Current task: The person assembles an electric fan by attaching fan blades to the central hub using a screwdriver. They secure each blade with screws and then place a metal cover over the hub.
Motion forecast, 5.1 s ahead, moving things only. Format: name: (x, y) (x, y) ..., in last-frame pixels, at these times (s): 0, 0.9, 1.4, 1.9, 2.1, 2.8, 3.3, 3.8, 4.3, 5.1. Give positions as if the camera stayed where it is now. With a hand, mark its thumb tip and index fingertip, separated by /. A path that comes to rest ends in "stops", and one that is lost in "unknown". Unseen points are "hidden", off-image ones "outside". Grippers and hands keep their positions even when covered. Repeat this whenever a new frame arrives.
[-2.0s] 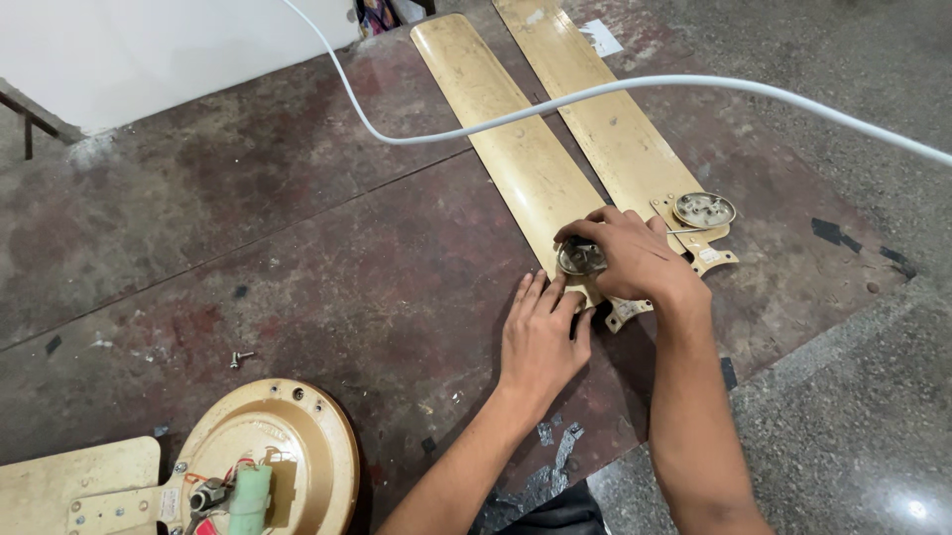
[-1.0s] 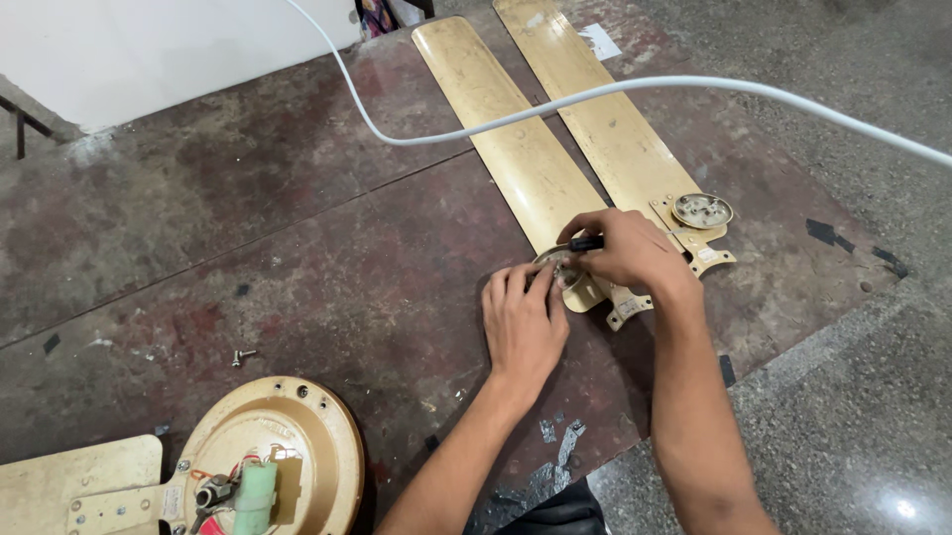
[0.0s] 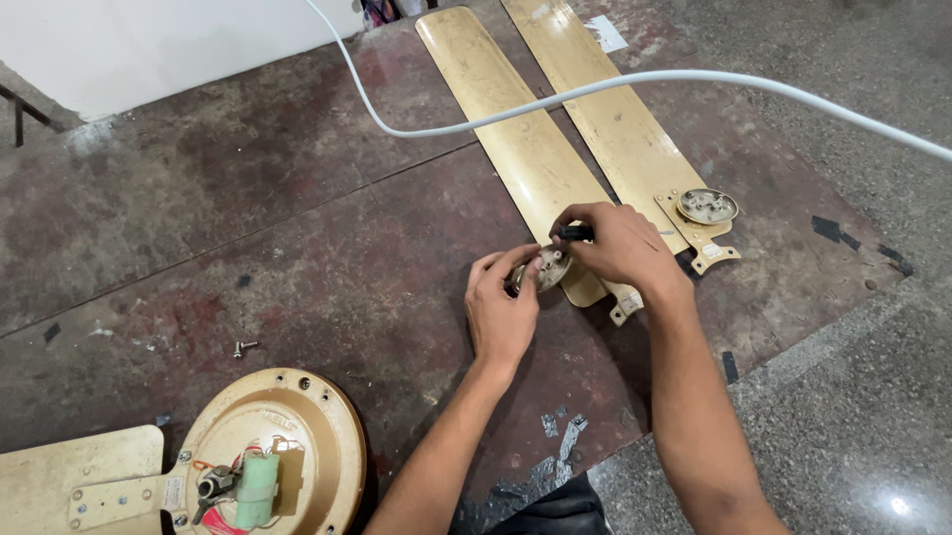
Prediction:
right hand: (571, 247)/(561, 234) (553, 255)/(547, 236) (552, 256)/(546, 236) (556, 258)/(544, 236) (557, 258)/(543, 236) (559, 263)/(546, 236) (556, 263)/(546, 238) (556, 261)/(543, 236) (549, 261)/(542, 237) (550, 256)/(543, 235)

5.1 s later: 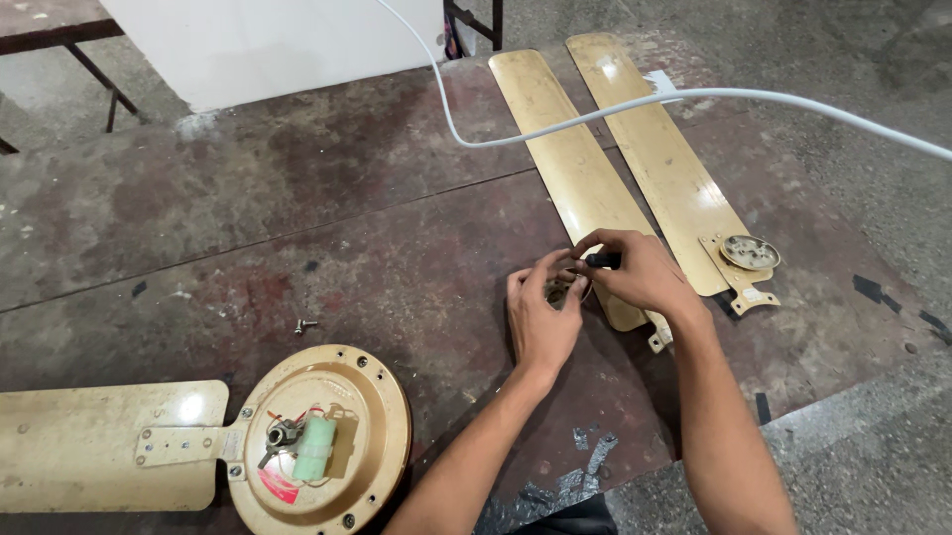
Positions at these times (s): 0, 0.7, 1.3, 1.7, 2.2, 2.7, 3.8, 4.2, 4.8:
oval metal cover: (564, 288) (565, 289) (587, 274) (649, 262) (648, 267) (645, 269) (638, 272) (638, 273) (656, 284)
black-handled screwdriver: (602, 260) (598, 259) (631, 244) (683, 239) (678, 236) (673, 236) (664, 242) (665, 240) (568, 277)
left hand: (581, 286)/(565, 253) (579, 287)/(568, 255) (587, 292)/(578, 264) (612, 308)/(609, 286) (617, 311)/(623, 281) (616, 312)/(622, 288) (613, 313)/(619, 288) (611, 313)/(617, 291) (535, 324)/(530, 305)
right hand: (588, 273)/(583, 254) (589, 274)/(580, 255) (610, 259)/(606, 247) (666, 248)/(661, 241) (659, 241)/(668, 245) (651, 244)/(662, 248) (646, 251)/(655, 251) (647, 249)/(656, 249) (559, 280)/(544, 257)

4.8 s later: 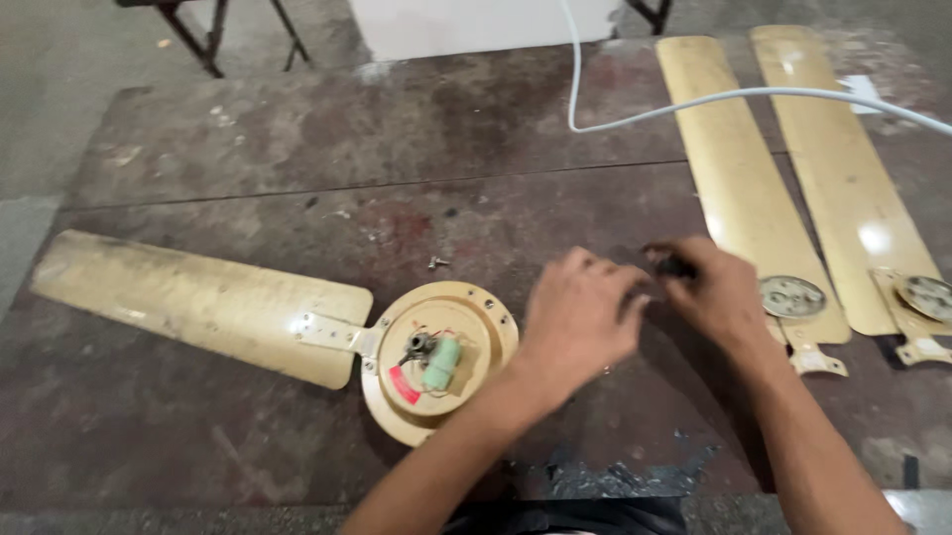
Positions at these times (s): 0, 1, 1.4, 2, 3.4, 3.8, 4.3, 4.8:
black-handled screwdriver: (674, 267) (636, 280) (733, 240) (853, 224) (530, 333) (562, 295) (478, 288) (316, 269)
cream fan hub with attached blade: (439, 361) (439, 361) (439, 361) (439, 361) (429, 373) (452, 346) (408, 330) (466, 315)
left hand: (631, 304)/(629, 285) (430, 270)/(427, 262) (426, 273)/(417, 260) (627, 302)/(617, 270) (376, 379)/(374, 328) (408, 372)/(400, 309) (346, 296)/(360, 280) (354, 269)/(356, 275)
right hand: (663, 269)/(652, 242) (627, 279)/(616, 257) (706, 221)/(708, 205) (839, 188)/(844, 184) (490, 331)/(501, 308) (523, 303)/(527, 286) (468, 280)/(465, 291) (319, 248)/(320, 284)

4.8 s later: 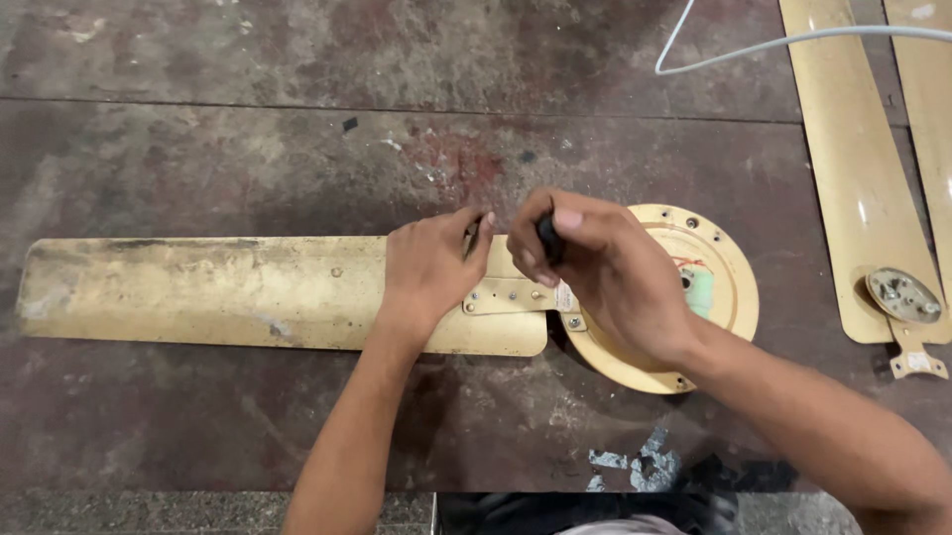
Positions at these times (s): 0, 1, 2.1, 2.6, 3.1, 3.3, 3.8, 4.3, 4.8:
black-handled screwdriver: (550, 238) (539, 409) (566, 241) (534, 259) (508, 274) (511, 263) (515, 264) (519, 269) (528, 260)
left hand: (488, 219)/(479, 224) (488, 218)/(477, 224) (496, 225)/(486, 225) (498, 227)/(489, 226) (506, 273)/(510, 235) (516, 291)/(517, 254) (503, 281)/(518, 253) (506, 291)/(520, 266) (514, 288)/(518, 268)
right hand: (570, 212)/(544, 256) (511, 423)/(507, 404) (587, 218)/(556, 262) (555, 232)/(524, 266) (495, 294)/(515, 263) (506, 283)/(518, 251) (513, 283)/(518, 245) (519, 288)/(519, 256) (533, 285)/(516, 245)

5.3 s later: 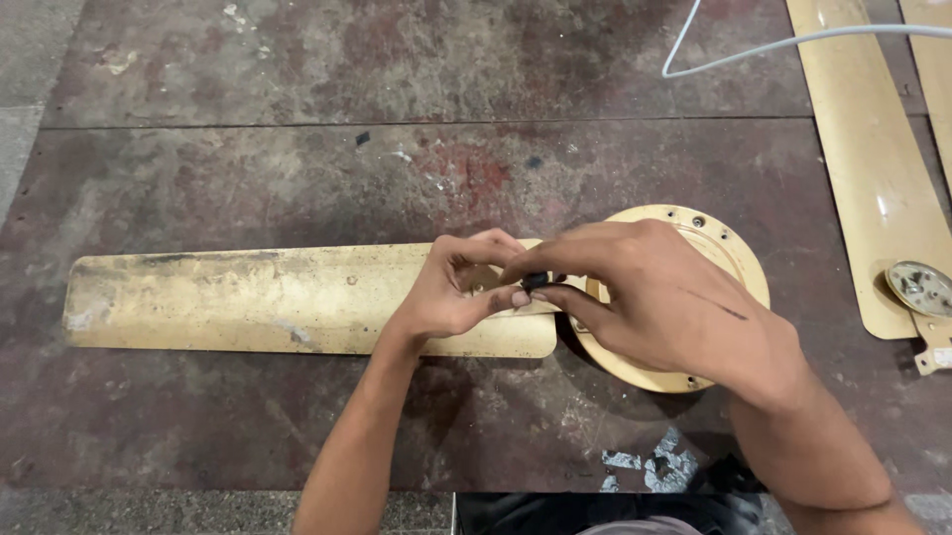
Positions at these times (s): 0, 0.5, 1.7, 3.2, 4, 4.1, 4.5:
black-handled screwdriver: (534, 281) (528, 277) (500, 297) (531, 273) (526, 271) (529, 278) (531, 289)
left hand: (523, 301)/(527, 270) (531, 307)/(530, 279) (450, 496)/(421, 496) (513, 292)/(512, 259) (532, 298)/(522, 272) (536, 296)/(527, 269) (541, 302)/(526, 279)
right hand: (547, 306)/(516, 265) (544, 303)/(518, 260) (515, 297)/(511, 271) (535, 286)/(514, 259) (541, 295)/(535, 260) (544, 304)/(540, 270) (545, 305)/(536, 278)

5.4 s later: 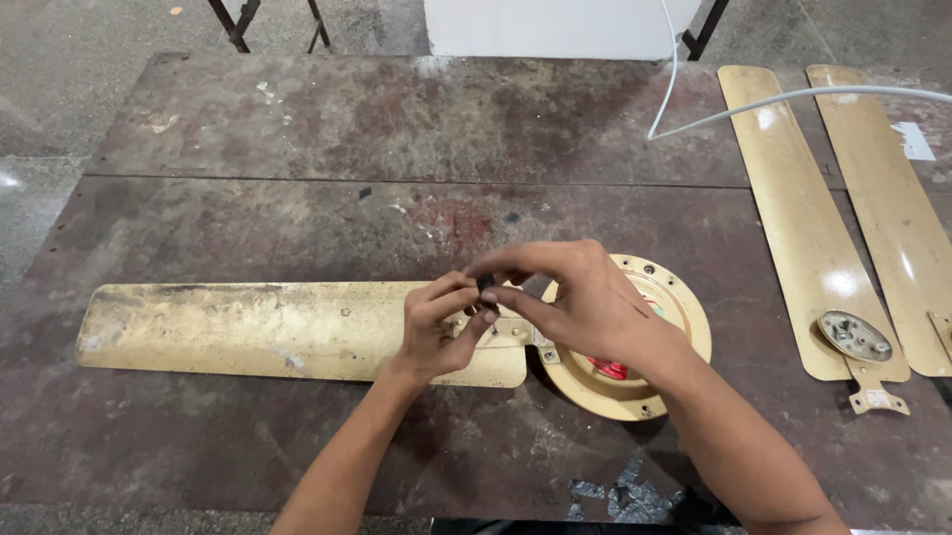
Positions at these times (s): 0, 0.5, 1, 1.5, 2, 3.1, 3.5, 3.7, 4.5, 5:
black-handled screwdriver: (485, 285) (491, 282) (497, 278) (499, 266) (474, 283) (437, 317) (441, 306) (447, 300) (456, 293) (459, 291)
left hand: (500, 313)/(488, 299) (499, 312)/(488, 287) (500, 337)/(491, 323) (477, 345)/(465, 328) (456, 326)/(451, 311) (452, 342)/(448, 321) (449, 326)/(454, 309) (454, 328)/(454, 308) (463, 323)/(463, 319) (459, 323)/(461, 314)
right hand: (490, 301)/(475, 271) (491, 302)/(473, 271) (502, 290)/(489, 253) (501, 264)/(496, 238) (477, 286)/(470, 254) (438, 341)/(425, 317) (442, 331)/(428, 293) (449, 319)/(439, 284) (460, 313)/(457, 275) (467, 311)/(461, 277)

